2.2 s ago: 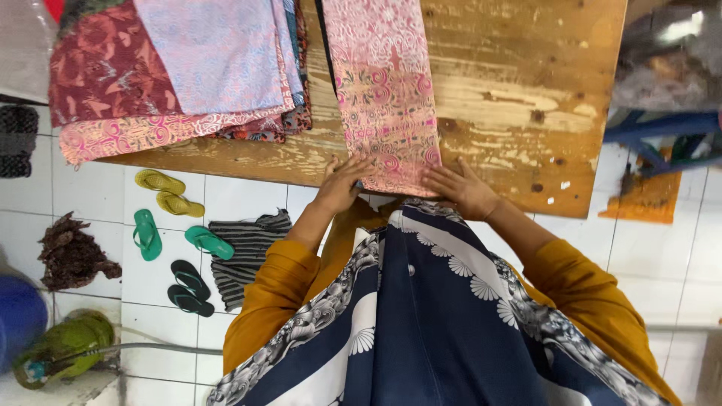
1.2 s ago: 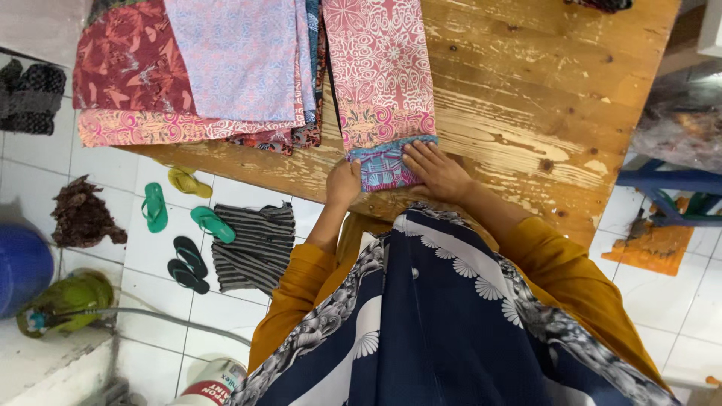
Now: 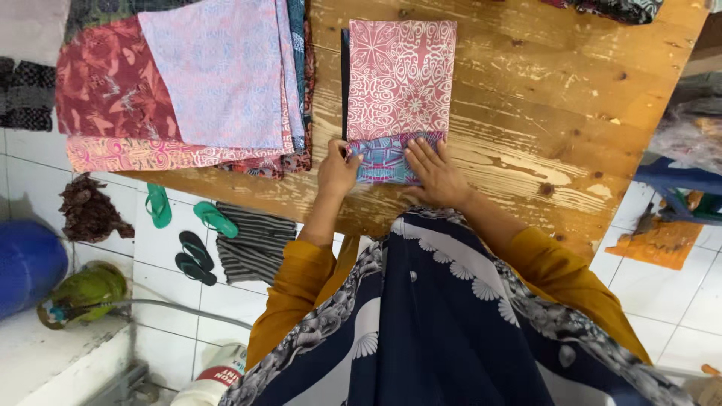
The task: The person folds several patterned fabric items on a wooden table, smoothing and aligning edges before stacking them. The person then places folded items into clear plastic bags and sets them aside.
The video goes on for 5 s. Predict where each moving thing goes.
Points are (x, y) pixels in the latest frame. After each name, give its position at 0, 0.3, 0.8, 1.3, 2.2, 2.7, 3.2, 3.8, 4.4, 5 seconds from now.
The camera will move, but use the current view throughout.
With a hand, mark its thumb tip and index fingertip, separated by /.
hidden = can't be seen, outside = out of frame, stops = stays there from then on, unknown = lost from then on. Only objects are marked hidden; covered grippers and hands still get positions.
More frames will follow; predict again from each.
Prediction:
pink, peach and blue patchwork tote bag: (399, 104) (401, 107) (407, 111) (404, 137) (403, 132) (402, 144) (403, 151) (396, 154) (395, 182) (399, 184)
left hand: (362, 157)/(345, 143) (374, 192)/(375, 159) (386, 171)/(383, 150) (378, 176)/(411, 119) (385, 173)/(386, 107) (385, 172)/(370, 127) (369, 160)/(384, 122) (376, 158)/(380, 146) (370, 174)/(372, 170) (372, 192)/(366, 174)
right hand: (408, 191)/(410, 151) (410, 193)/(409, 158) (415, 186)/(416, 159) (422, 84)/(417, 67) (436, 103)/(443, 92) (444, 116)/(424, 111) (450, 144)/(426, 136) (429, 136)/(428, 114) (430, 196)/(427, 190) (436, 200)/(426, 180)

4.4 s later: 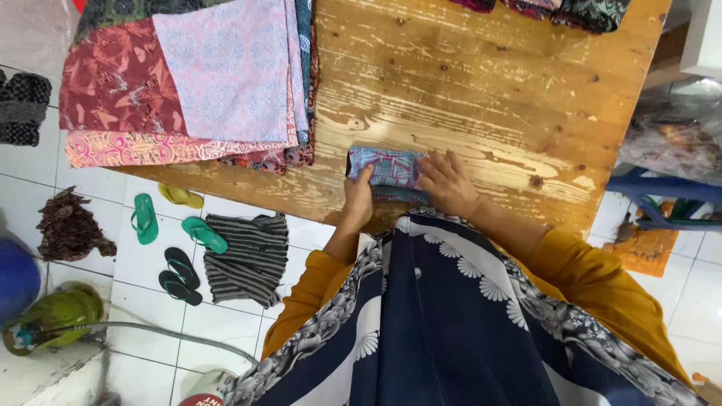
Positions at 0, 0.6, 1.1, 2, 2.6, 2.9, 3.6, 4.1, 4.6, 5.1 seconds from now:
pink, peach and blue patchwork tote bag: (393, 173) (397, 176) (398, 180) (405, 180) (406, 184) (405, 163) (400, 193) (404, 198) (405, 196) (405, 216)
left hand: (368, 166)/(369, 163) (370, 185)/(363, 167) (370, 184)/(363, 170) (372, 197)/(362, 189) (378, 194)/(371, 180) (369, 184)/(368, 177) (377, 196)/(372, 181) (391, 204)/(382, 196) (388, 209)/(385, 193) (386, 222)/(386, 205)
right hand: (428, 183)/(425, 178) (432, 190)/(423, 169) (435, 190)/(441, 161) (434, 214)/(424, 188) (436, 185)/(434, 169) (435, 185)/(436, 168) (431, 189)/(429, 176) (432, 212)/(426, 191) (428, 204)/(428, 182) (428, 220)/(431, 207)

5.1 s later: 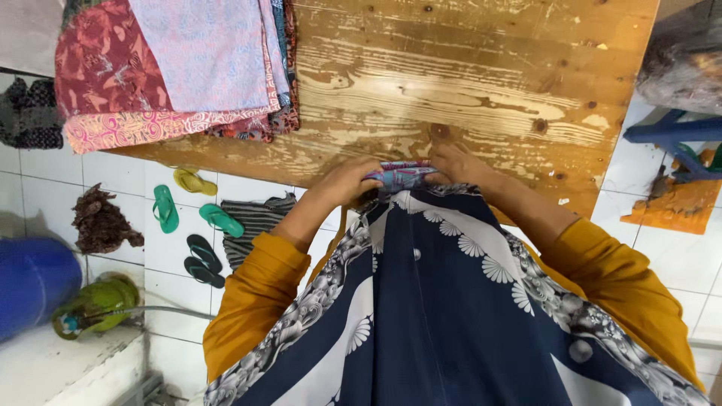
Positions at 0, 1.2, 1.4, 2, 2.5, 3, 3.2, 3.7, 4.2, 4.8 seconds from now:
pink, peach and blue patchwork tote bag: (404, 177) (404, 135) (414, 125) (415, 129) (415, 118) (458, 32) (487, 52) outside outside outside
left hand: (383, 184)/(383, 167) (382, 125)/(385, 114) (390, 112)/(394, 101) (401, 95)/(401, 95) (399, 87)/(399, 84) (452, 71)/(420, 30) (467, 95)/(453, 34) outside outside outside
right hand: (429, 180)/(432, 166) (429, 140)/(431, 122) (440, 131)/(446, 121) (444, 126)/(447, 112) (429, 130)/(433, 101) (458, 65)/(459, 52) (502, 33)/(490, 34) outside outside outside

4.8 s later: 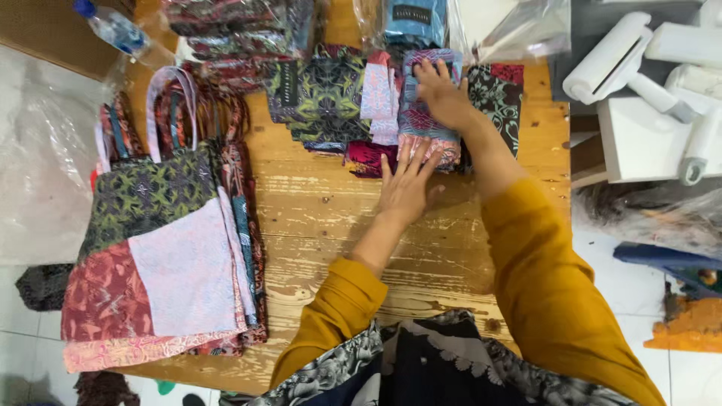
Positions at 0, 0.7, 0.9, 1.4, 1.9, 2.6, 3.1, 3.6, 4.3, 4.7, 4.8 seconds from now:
pink, peach and blue patchwork tote bag: (431, 108) (417, 124) (417, 124) (417, 124) (417, 124) (417, 124) (417, 124) (417, 124) hidden hidden hidden
green, red and lavender patchwork tote bag: (152, 242) (152, 242) (143, 249) (167, 231) (291, 313) (403, 254) (395, 290) (379, 273) (389, 250) (386, 252) (375, 259)
left hand: (439, 188)/(438, 146) (287, 290)/(273, 271) (235, 320)/(227, 309) (185, 308)/(202, 297) (179, 317)/(184, 298) (277, 318)/(274, 308) (289, 331)/(279, 319) (305, 325)/(308, 313) (318, 259)/(313, 233) (310, 194)/(301, 170) (309, 218)/(300, 189)
right hand: (420, 87)/(422, 60) (343, 230)/(341, 217) (254, 255)/(253, 243) (226, 266)/(234, 255) (408, 269)/(405, 250) (545, 359)/(537, 333) (505, 315)/(520, 291) (469, 225)/(484, 202) (384, 349)/(384, 323) (405, 352)/(421, 314) (406, 302)/(421, 272)

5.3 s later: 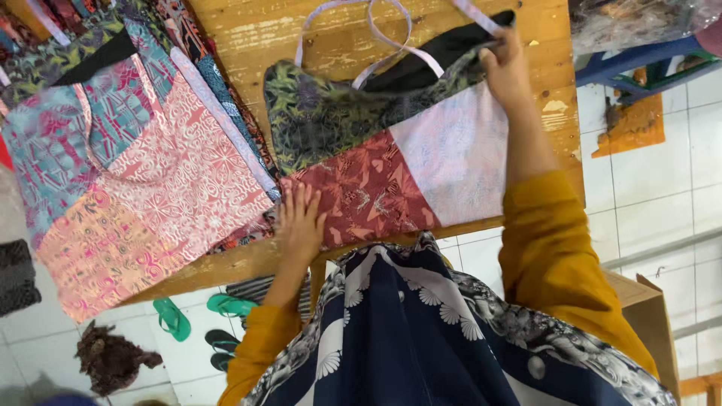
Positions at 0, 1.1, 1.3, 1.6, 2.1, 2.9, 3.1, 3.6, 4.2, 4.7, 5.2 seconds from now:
green, red and lavender patchwork tote bag: (395, 141) (402, 143) (404, 151) (401, 155) (397, 148) (402, 140) (407, 142) (405, 139) (411, 130) (414, 161) (418, 172)
left hand: (326, 213)/(317, 191) (246, 25)/(237, 6) (304, 174)/(321, 154) (291, 137)/(263, 119) (267, 107)/(253, 91) (342, 193)/(329, 168) (336, 211)/(327, 186) (356, 168)/(349, 158) (380, 204)/(367, 175) (328, 260)/(335, 248) (312, 202)/(305, 203)
right hand: (479, 62)/(498, 30) outside (505, 112)/(482, 91) (466, 114)/(458, 92) (469, 95)/(474, 69) (507, 43)/(508, 39) (522, 32)/(527, 20) (503, 95)/(507, 97) (490, 186)/(493, 163) (539, 211)/(528, 203) (514, 132)/(506, 105)

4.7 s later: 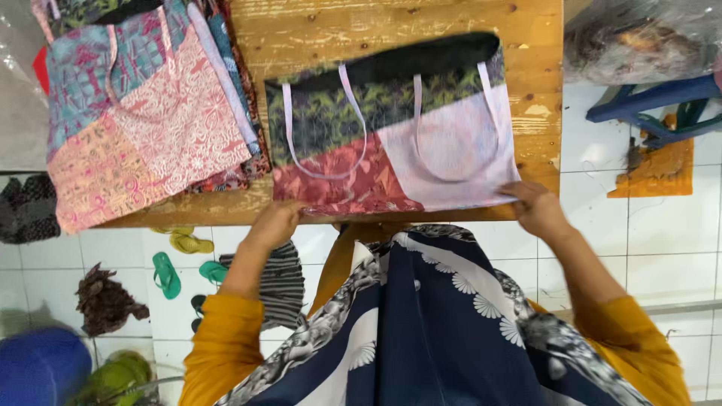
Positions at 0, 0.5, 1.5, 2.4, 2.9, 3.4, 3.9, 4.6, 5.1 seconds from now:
green, red and lavender patchwork tote bag: (391, 130) (396, 144) (406, 121) (356, 108) (321, 96) (327, 92) (327, 94) (321, 104) (320, 99)
left hand: (298, 213)/(307, 204) (291, 155)/(285, 155) (301, 119)/(304, 101) (305, 207)/(311, 207) (347, 202)/(343, 204) (347, 198)/(328, 184) (350, 206)/(337, 199) (360, 222)/(355, 210) (361, 219)/(328, 194)
right hand: (510, 198)/(499, 188) (498, 119)/(494, 93) (502, 57)/(502, 59) (347, 83)/(349, 54) (324, 131)/(314, 106) (408, 187)/(382, 169) (419, 194)/(395, 176) (418, 182)/(389, 181) (425, 172)/(392, 178)

